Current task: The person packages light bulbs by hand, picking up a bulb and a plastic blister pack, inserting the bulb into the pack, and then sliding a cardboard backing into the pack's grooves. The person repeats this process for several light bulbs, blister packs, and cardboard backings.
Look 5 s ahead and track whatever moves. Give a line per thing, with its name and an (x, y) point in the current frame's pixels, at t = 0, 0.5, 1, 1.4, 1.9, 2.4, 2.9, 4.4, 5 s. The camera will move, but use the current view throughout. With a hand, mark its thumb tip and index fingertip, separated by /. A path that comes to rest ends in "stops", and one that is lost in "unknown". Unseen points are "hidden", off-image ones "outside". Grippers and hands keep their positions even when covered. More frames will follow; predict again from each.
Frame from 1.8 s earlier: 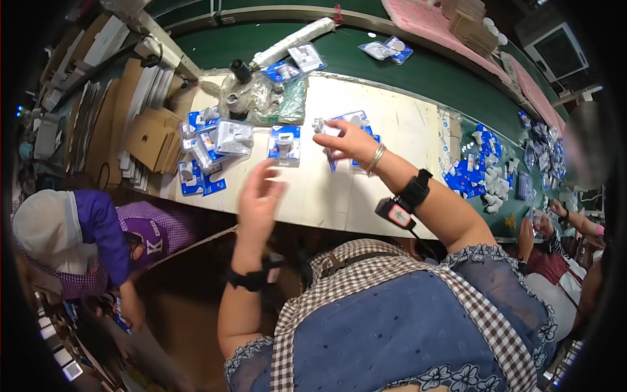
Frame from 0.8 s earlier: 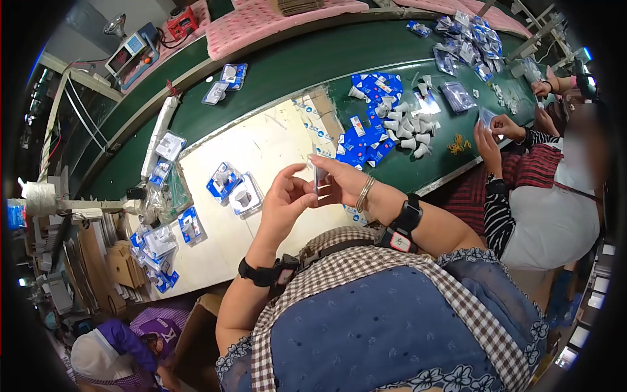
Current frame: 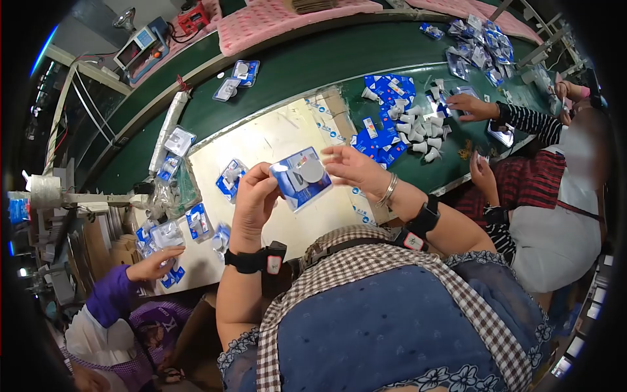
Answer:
clear plastic blister pack: (301, 178) (297, 195) (296, 195) (263, 217) (241, 228) (263, 242) (271, 221) stops
blue cardboard backing: (296, 179) (293, 188) (292, 191) (259, 213) (237, 224) (260, 239) (269, 219) stops
white light bulb: (310, 171) (308, 195) (305, 198) (268, 226) (249, 241) (276, 245) hidden hidden hidden
left hand: (276, 177)/(277, 176) (276, 190)/(283, 187) (277, 203)/(278, 196) (243, 223)/(246, 216) (233, 230)/(220, 212) (252, 259)/(227, 193) (247, 216)/(248, 205) (260, 224)/(264, 224) (263, 222)/(265, 219)
right hand: (324, 171)/(322, 156) (297, 225)/(293, 162) (298, 220)/(299, 168) (276, 209)/(272, 203) (258, 233)/(257, 229) (263, 238)/(249, 199) (273, 202)/(272, 208) (272, 241)/(258, 209) (273, 237)/(258, 208)

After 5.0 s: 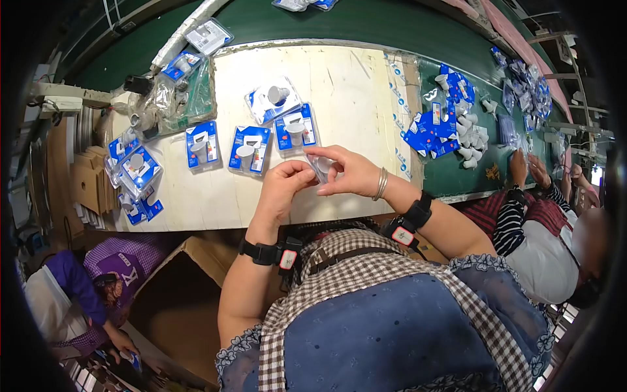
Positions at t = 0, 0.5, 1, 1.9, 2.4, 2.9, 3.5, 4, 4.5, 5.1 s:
clear plastic blister pack: (320, 169) (315, 177) (314, 174) (412, 242) (452, 239) (437, 213) (381, 163) stops
blue cardboard backing: (318, 169) (314, 177) (312, 174) (415, 238) (455, 234) (439, 204) hidden hidden hidden hidden
left hand: (309, 171)/(311, 168) (296, 167)/(301, 164) (296, 165)/(300, 161) (400, 225)/(414, 214) (441, 230)/(462, 221) (441, 207)/(436, 210) (374, 163)/(375, 167) (375, 162)/(374, 165) (373, 152)/(374, 158) (374, 151)/(374, 156)
right hand: (321, 194)/(307, 152) (316, 203)/(304, 159) (315, 200)/(304, 157) (426, 254)/(398, 204) (455, 260)/(439, 201) (441, 232)/(426, 169) (373, 182)/(371, 143) stops

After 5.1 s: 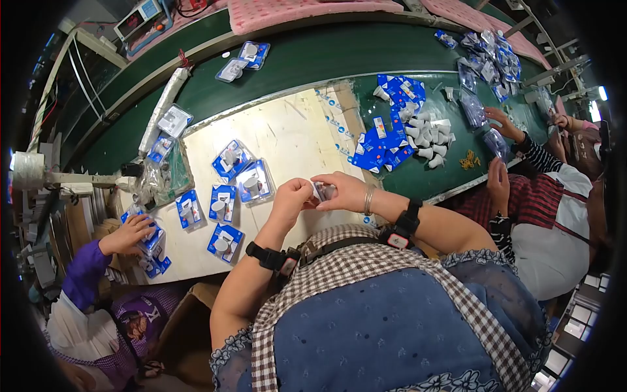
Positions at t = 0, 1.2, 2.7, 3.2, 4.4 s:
clear plastic blister pack: (324, 192) (322, 195) (310, 235) (316, 207) (327, 195)
blue cardboard backing: hidden hidden hidden (318, 210) (326, 193)
left hand: (313, 186)/(315, 190) (312, 194)/(314, 199) (314, 212)/(310, 197) (293, 194)/(294, 179) (318, 209)/(320, 205)
right hand: (319, 211)/(313, 180) (317, 215)/(311, 181) (319, 225)/(320, 225) (324, 207)/(309, 183) (328, 226)/(326, 165)

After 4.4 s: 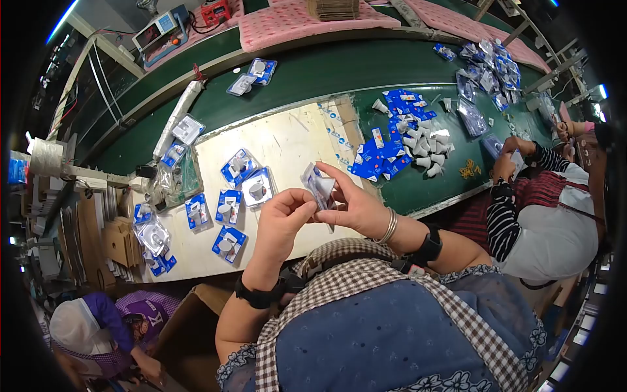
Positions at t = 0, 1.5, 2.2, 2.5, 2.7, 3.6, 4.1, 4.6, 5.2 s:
clear plastic blister pack: (319, 191) (349, 179) (412, 161) (406, 160) (415, 170) (446, 184) (409, 155) (422, 162) (452, 171)
blue cardboard backing: (318, 189) (348, 187) (403, 171) (396, 170) (408, 182) (433, 194) (399, 157) (414, 162) (442, 176)
small white packet: hidden hidden (397, 155) (400, 158) (368, 151) hidden hidden hidden hidden
left hand: (311, 203)/(313, 200) (345, 202)/(349, 178) (395, 147)/(397, 149) (399, 154)/(402, 153) (368, 143)/(372, 142) (493, 139)/(493, 137) (408, 172)/(416, 155) (423, 173)/(426, 163) (452, 173)/(460, 164)
right hand: (319, 218)/(320, 166) (356, 178)/(361, 164) (414, 158)/(414, 155) (409, 157)/(412, 156) (417, 169)/(420, 163) (446, 183)/(450, 178) (406, 156)/(402, 162) (422, 165)/(420, 167) (458, 171)/(454, 172)

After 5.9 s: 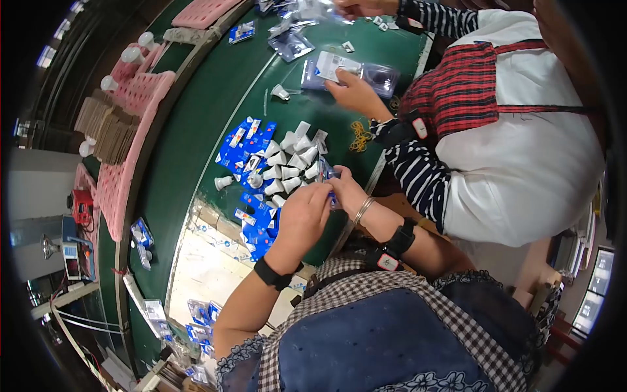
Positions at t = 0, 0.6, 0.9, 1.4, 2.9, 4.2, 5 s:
clear plastic blister pack: (327, 178) (328, 158) (302, 159) (250, 356) hidden hidden hidden
blue cardboard backing: (329, 190) (274, 176) (266, 173) stops
clear blister pack with bulb: (242, 357) (242, 357) (242, 357) (242, 357) (228, 339) (226, 318) (233, 311)
blue cardboard backing: (241, 353) (241, 353) (241, 353) (241, 353) (229, 329) (225, 306) (233, 301)
left hand: (325, 202)/(327, 184) (260, 192)/(259, 181) (264, 212)/(257, 204) (258, 367)/(245, 362) (236, 367)/(212, 341) (237, 338)/(213, 315) (225, 331)/(222, 310)
right hand: (326, 181)/(333, 170) (329, 167)/(341, 154) (303, 174)/(315, 147) (264, 340)/(235, 332) (225, 365)/(207, 330) (219, 335)/(222, 331) (222, 319)/(219, 316)

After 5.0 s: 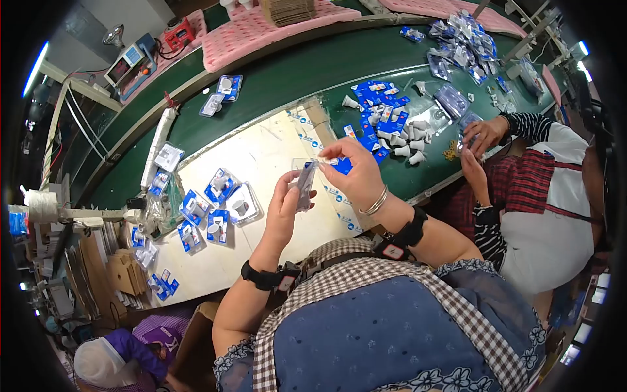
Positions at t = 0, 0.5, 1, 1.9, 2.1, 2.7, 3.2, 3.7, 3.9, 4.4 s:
clear blister pack with bulb: (305, 183) (321, 181) (334, 160) (322, 153) (311, 146) (310, 128) (304, 148) (291, 183) (284, 195) (273, 196)
blue cardboard backing: (307, 178) (329, 177) (348, 165) (354, 154) (354, 154) (354, 154) hidden hidden hidden hidden
left hand: (295, 188)/(299, 173) (320, 193)/(312, 170) (325, 170)/(325, 154) (317, 166)/(316, 150) (304, 159)/(303, 145) (304, 140)/(302, 128) (306, 163)/(300, 149) (295, 195)/(286, 179) (286, 208)/(282, 193) (276, 210)/(266, 197)
right hand: (324, 165)/(325, 160) (345, 183)/(341, 182) (378, 167)/(373, 163) (368, 136)/(367, 133) (434, 75)/(433, 75) (379, 73)/(378, 73) (312, 142)/(312, 149) (302, 170)/(304, 171) (292, 182)/(295, 182) (297, 188)/(300, 187)

